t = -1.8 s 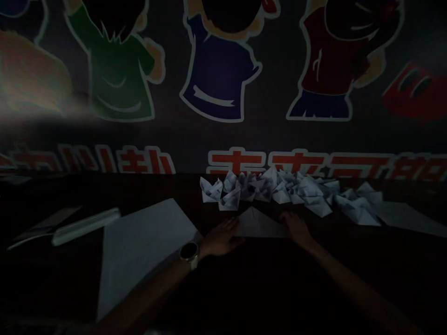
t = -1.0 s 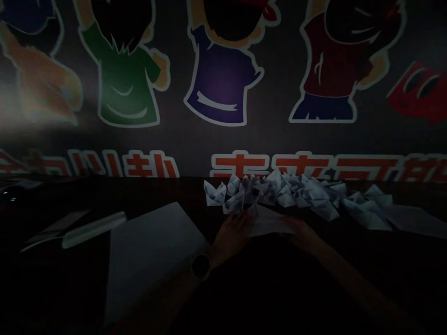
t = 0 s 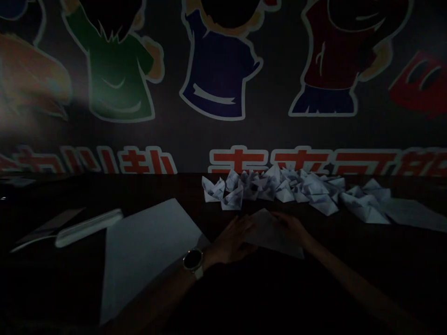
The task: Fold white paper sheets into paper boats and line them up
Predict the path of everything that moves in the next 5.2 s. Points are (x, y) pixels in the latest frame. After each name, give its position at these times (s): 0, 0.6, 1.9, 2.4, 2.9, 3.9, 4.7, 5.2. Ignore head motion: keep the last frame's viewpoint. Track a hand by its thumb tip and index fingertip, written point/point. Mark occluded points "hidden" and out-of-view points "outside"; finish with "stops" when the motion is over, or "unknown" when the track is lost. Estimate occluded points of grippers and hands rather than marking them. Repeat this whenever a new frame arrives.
folded white paper sheet: (269, 233) (253, 223) stops
left hand: (255, 249)/(259, 225) (248, 236)/(250, 231) (238, 224)/(239, 226) (243, 227)/(244, 227) (241, 228)/(241, 228) (242, 227)/(241, 224) (251, 250)/(250, 231) (239, 243)/(232, 231)
right hand: (276, 223)/(270, 214) (269, 234)/(260, 230) (268, 224)/(269, 225) (267, 223)/(268, 225) (268, 224)/(270, 226) (266, 251)/(266, 228) (277, 248)/(274, 228) (265, 236)/(273, 231)

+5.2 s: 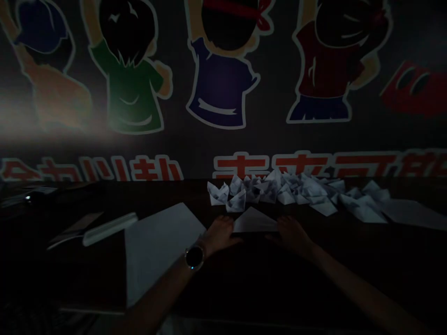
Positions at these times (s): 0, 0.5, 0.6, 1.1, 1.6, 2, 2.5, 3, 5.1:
folded white paper sheet: (254, 221) (255, 219) (255, 219) (254, 218) (252, 217) (255, 217) (248, 215) (257, 216) (260, 206)
left hand: (243, 241)/(237, 230) (249, 231)/(249, 232) (248, 227)/(247, 228) (245, 221)/(243, 223) (243, 221)/(240, 220) (246, 221)/(251, 215) (253, 236)/(260, 226) (251, 231)/(253, 226) (252, 215)/(247, 224)
right hand: (268, 235)/(275, 231) (265, 230)/(266, 226) (266, 227)/(266, 227) (266, 218)/(266, 221) (262, 217)/(265, 219) (265, 216)/(266, 216) (257, 218)/(252, 214) (242, 229)/(235, 216) (274, 199)/(276, 203)

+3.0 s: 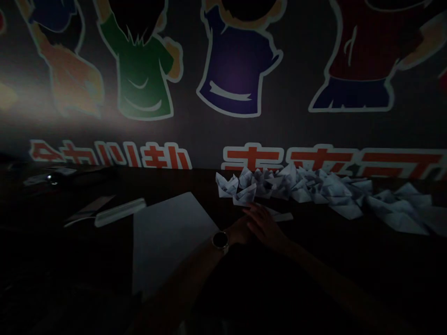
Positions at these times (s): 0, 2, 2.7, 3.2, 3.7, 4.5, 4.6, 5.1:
folded white paper sheet: (269, 213) (273, 202) (267, 199) (262, 197) (265, 195) (263, 194) (262, 193) (281, 208)
left hand: (261, 227)/(262, 223) (264, 212)/(258, 221) (271, 216)/(268, 226) (249, 197)/(250, 211) (239, 193)/(245, 209) (239, 194)/(245, 214) (239, 194)/(248, 214) (263, 210)/(278, 213)
right hand: (251, 226)/(244, 212) (290, 196)/(292, 201) unknown

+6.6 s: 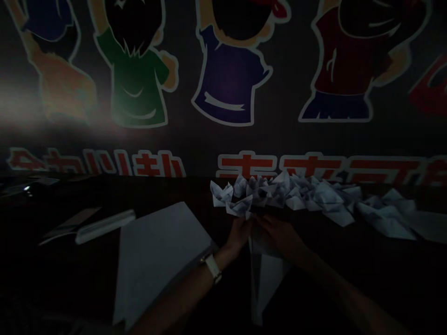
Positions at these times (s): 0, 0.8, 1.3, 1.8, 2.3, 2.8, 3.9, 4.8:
folded white paper sheet: (265, 269) (256, 255) (257, 264) (255, 258) (250, 262) (251, 267) (252, 266) (259, 276)
left hand: (256, 218)/(256, 224) (244, 209)/(243, 219) (248, 214)/(247, 222) (243, 209)/(250, 215) (250, 213)/(256, 217) (253, 217)/(255, 224) (262, 221)/(258, 234) (258, 218)/(256, 226)
right hand: (269, 230)/(254, 216) (259, 251)/(251, 216) (257, 259)/(251, 217) (257, 257)/(253, 213) (250, 249)/(250, 215) (253, 240)/(251, 217) (262, 219)/(260, 220) (257, 223)/(256, 228)

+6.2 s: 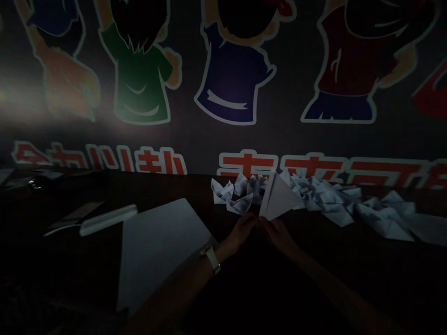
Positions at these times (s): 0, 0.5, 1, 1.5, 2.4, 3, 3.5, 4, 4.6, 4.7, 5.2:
folded white paper sheet: (278, 198) (253, 225) (263, 256) (258, 261) (254, 267) (257, 265) (252, 263) (255, 265) (262, 256) (263, 260) (277, 265)
left hand: (260, 218)/(260, 224) (243, 202)/(245, 209) (262, 220)/(261, 231) (254, 219)/(257, 225) unknown
right hand: (259, 220)/(259, 228) (246, 251)/(243, 246) (265, 214)/(260, 216) (261, 222)/(255, 213) (261, 219)/(256, 218) (266, 218)/(264, 218) (264, 215)/(263, 218) (261, 217)/(260, 220) (271, 210)/(270, 216) (271, 210)/(268, 214) (266, 216)/(260, 211)

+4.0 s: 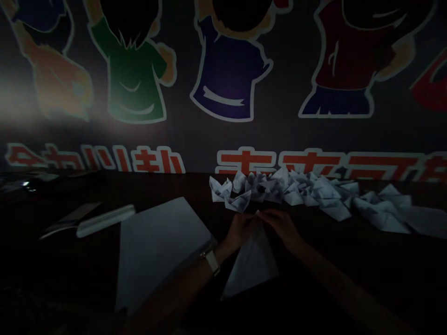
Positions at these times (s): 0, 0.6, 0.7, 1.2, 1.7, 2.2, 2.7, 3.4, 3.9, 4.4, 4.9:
folded white paper sheet: (254, 262) (261, 253) (262, 256) (276, 261) (254, 250) (265, 231) (264, 222) (257, 211) (255, 210) (249, 219) (253, 231)
left hand: (260, 217)/(260, 230) (265, 218)/(274, 222) (267, 221)/(273, 217) (269, 223)/(271, 215) (260, 217)/(264, 209) (254, 211)/(254, 203) (255, 218)/(257, 206) (247, 212)/(247, 198) (247, 209)/(248, 203) (237, 199)/(241, 208) (245, 206)/(249, 213)
right hand: (259, 214)/(258, 217) (269, 206)/(268, 212) (269, 206)/(266, 211) (264, 212)/(258, 207) (265, 218)/(259, 200) (268, 224)/(259, 217) (273, 212)/(266, 205) (276, 209)/(267, 201) (258, 225)/(256, 228) (254, 235)/(253, 240) (263, 214)/(260, 218)

